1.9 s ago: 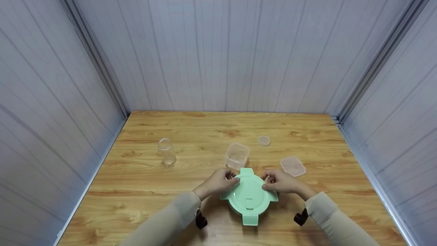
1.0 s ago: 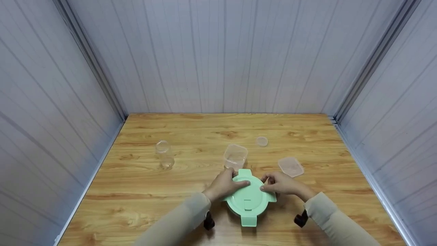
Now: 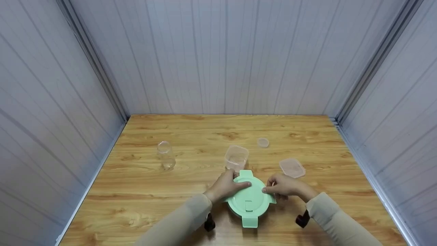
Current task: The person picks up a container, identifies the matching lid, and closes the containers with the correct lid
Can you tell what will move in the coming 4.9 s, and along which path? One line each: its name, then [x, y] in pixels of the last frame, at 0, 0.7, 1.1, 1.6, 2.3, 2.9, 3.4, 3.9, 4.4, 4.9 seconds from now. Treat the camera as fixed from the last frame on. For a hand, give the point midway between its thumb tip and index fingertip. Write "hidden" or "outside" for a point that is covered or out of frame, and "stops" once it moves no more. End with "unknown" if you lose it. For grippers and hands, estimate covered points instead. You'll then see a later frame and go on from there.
left hand: [243, 180] [244, 180] [244, 181] [244, 180] [244, 179] [240, 177] [234, 179] [227, 188] [224, 192] [225, 195]
right hand: [264, 191] [261, 190] [261, 190] [260, 190] [259, 189] [250, 185] stops

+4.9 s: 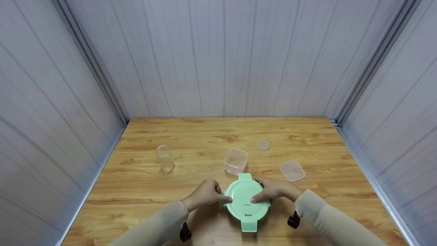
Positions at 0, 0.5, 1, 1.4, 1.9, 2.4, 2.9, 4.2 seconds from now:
right hand: [248, 190] [247, 189] [247, 189] [248, 189] [247, 189] [248, 189] [248, 191] [246, 178]

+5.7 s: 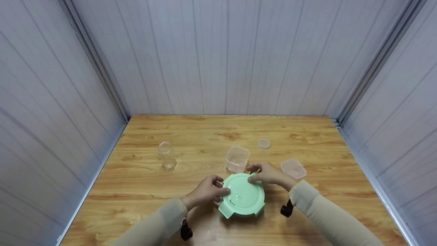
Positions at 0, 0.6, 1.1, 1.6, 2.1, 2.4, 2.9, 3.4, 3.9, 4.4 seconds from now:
left hand: [225, 185] [225, 188] [226, 184] [228, 178] [230, 177] [229, 181] stops
right hand: [245, 174] [242, 177] [246, 178] [251, 180] [253, 181] [256, 183] stops

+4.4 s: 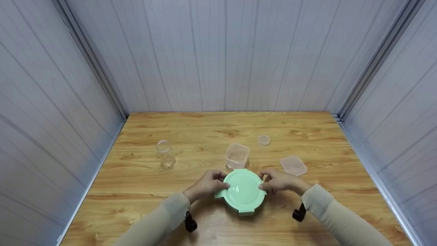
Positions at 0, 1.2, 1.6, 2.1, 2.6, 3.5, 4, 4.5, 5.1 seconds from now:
right hand: [256, 184] [249, 179] [252, 181] stops

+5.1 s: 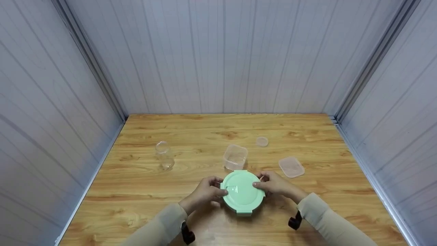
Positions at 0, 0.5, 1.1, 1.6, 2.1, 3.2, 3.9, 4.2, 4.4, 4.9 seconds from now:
round container with mint green clip lid: [242, 191] [240, 190] [228, 187] [216, 184] [207, 179] [200, 167] [198, 162] stops
left hand: [225, 187] [223, 186] [212, 183] [200, 178] [191, 172] [181, 163] stops
right hand: [251, 182] [249, 180] [240, 180] [230, 179] [220, 177] [211, 165] [206, 163] [206, 163] [206, 163] [212, 167]

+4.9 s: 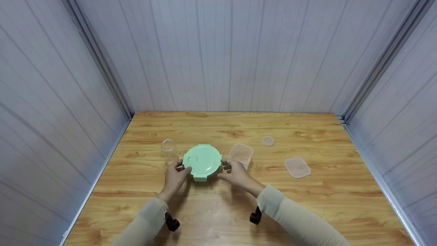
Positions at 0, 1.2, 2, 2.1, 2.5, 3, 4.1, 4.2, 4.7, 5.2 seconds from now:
left hand: [186, 162] [186, 162] [185, 163] [185, 163] [186, 163] [186, 163] [191, 156] [194, 154] [210, 153] [225, 158]
right hand: [217, 166] [241, 156] [249, 155] [249, 155] [248, 155] [244, 154] [244, 153] [244, 152] [245, 154] [248, 157]

